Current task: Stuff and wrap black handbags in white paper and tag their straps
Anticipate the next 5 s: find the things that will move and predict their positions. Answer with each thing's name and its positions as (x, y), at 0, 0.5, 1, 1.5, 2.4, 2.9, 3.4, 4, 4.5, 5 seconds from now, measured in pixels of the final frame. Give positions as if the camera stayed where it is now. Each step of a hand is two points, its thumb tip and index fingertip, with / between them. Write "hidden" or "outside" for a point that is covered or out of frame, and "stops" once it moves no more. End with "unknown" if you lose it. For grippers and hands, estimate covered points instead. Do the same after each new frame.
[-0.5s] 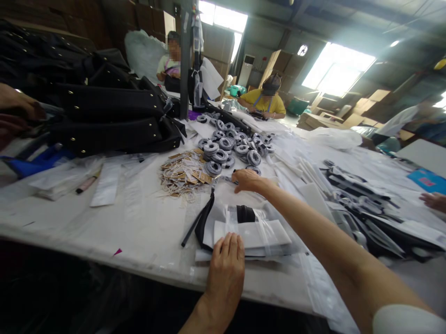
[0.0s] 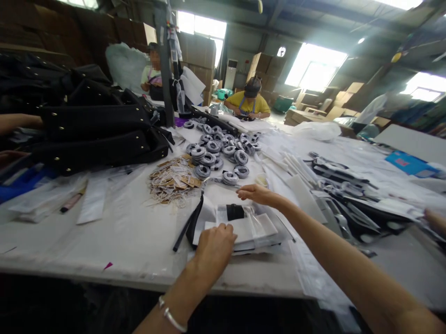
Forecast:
black handbag wrapped in white paper: (237, 227) (234, 228) (236, 246) (240, 248) (255, 250) stops
brown hang tag with string: hidden hidden hidden hidden (189, 181) (214, 195) (254, 212) (262, 208) (265, 212) (243, 211)
long piece of clear tape: (223, 213) (226, 215) (228, 235) (228, 245) (237, 246) (241, 246) stops
left hand: (233, 235)/(230, 237) (227, 221)/(218, 204) (232, 236)/(222, 217) (203, 211)/(203, 211) (206, 210)/(210, 209) (201, 199)/(199, 185) (241, 231)/(241, 222) (254, 222)/(251, 227) (240, 208)/(238, 213) (244, 199)/(240, 195)
right hand: (238, 194)/(236, 196) (249, 221)/(246, 207) (252, 239)/(247, 222) (229, 218)/(223, 212) (194, 185)/(187, 178) (211, 196)/(204, 184) (257, 212)/(244, 193) (269, 209)/(258, 191) (268, 224)/(256, 206) (240, 203)/(232, 202)

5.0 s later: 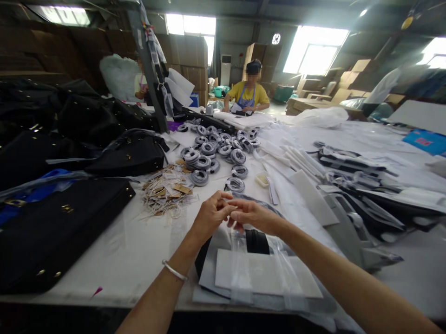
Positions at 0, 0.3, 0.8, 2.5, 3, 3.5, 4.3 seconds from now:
black handbag wrapped in white paper: (259, 264) (259, 264) (242, 241) (259, 269) stops
brown hang tag with string: (237, 221) hidden hidden (214, 205) (215, 210) (211, 212) (193, 219)
left hand: (236, 208)/(233, 201) (212, 206)/(213, 211) (217, 219)/(223, 212) (212, 207)/(216, 209) (208, 212)/(209, 205) (206, 210)/(206, 204) (186, 213)/(188, 205)
right hand: (232, 213)/(226, 210) (238, 205)/(242, 210) (212, 220)/(224, 224) (214, 203)/(220, 209) (224, 203)/(220, 200) (214, 211)/(207, 206) (233, 180)/(229, 180)

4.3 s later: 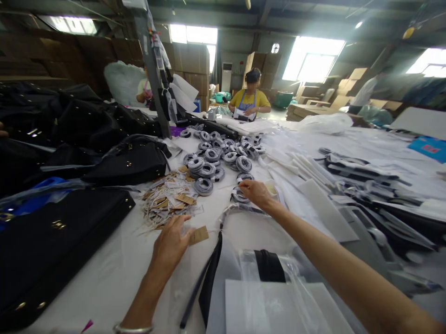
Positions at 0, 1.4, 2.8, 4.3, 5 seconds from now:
brown hang tag with string: (199, 236) (200, 223) stops
coiled gray strap: (240, 194) (241, 224) stops
small white paper strip: hidden (283, 199) (285, 195) (256, 191) (250, 214)
left hand: (191, 228)/(192, 219) (225, 217)/(232, 211) (235, 213)/(238, 210) (246, 207)/(245, 211) (234, 212)/(238, 206)
right hand: (240, 190)/(235, 190) (240, 214)/(238, 209) (283, 197)/(290, 203) (249, 194)/(250, 196) (247, 221)/(247, 221)

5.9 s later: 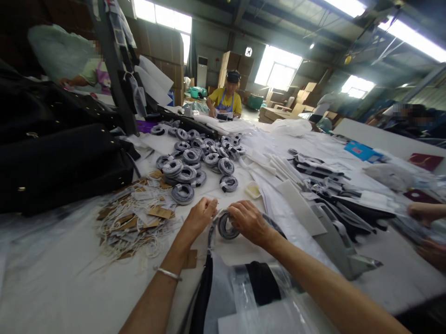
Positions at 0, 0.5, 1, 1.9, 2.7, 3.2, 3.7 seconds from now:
coiled gray strap: (228, 225) (227, 227) (223, 230) (228, 213) (233, 235) stops
small white paper strip: (224, 212) (221, 216) (225, 213) (234, 211) (230, 237) (231, 242) (234, 240)
left hand: (219, 202)/(217, 209) (224, 207)/(221, 215) (227, 212)/(223, 217) (225, 205)/(227, 209) (229, 221)/(230, 226) (225, 241)/(223, 232) (233, 236)/(226, 226)
right hand: (233, 215)/(227, 214) (231, 221)/(221, 217) (228, 230)/(222, 233) (229, 214)/(229, 214) (230, 234)/(231, 228) (229, 236)/(231, 232) (233, 230)/(227, 232)

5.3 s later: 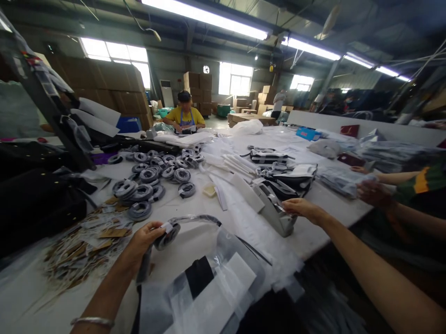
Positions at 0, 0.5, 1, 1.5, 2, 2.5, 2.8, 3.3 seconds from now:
coiled gray strap: (167, 235) (170, 233) (167, 233) (170, 231) (171, 231) (171, 240) (178, 238) (181, 237)
small white paper strip: (167, 226) (170, 225) (166, 226) (168, 229) (169, 230) (167, 225) (174, 224) (176, 227)
short piece of clear tape: (280, 206) (284, 212) (299, 233) (170, 228) (170, 229) hidden hidden hidden
left hand: (168, 227)/(165, 227) (171, 226)/(167, 225) (172, 227)/(167, 226) (169, 233)/(165, 229) (168, 236)/(165, 231) (160, 223)/(165, 228) (166, 231)/(166, 227) (154, 237)/(155, 228)
right hand: (281, 205)/(284, 210) (289, 211)/(288, 213) (302, 231)/(302, 234) (163, 240)/(171, 213) (170, 233)/(180, 214) (168, 230)/(165, 227) (177, 227)/(174, 221) (180, 228)/(178, 215)

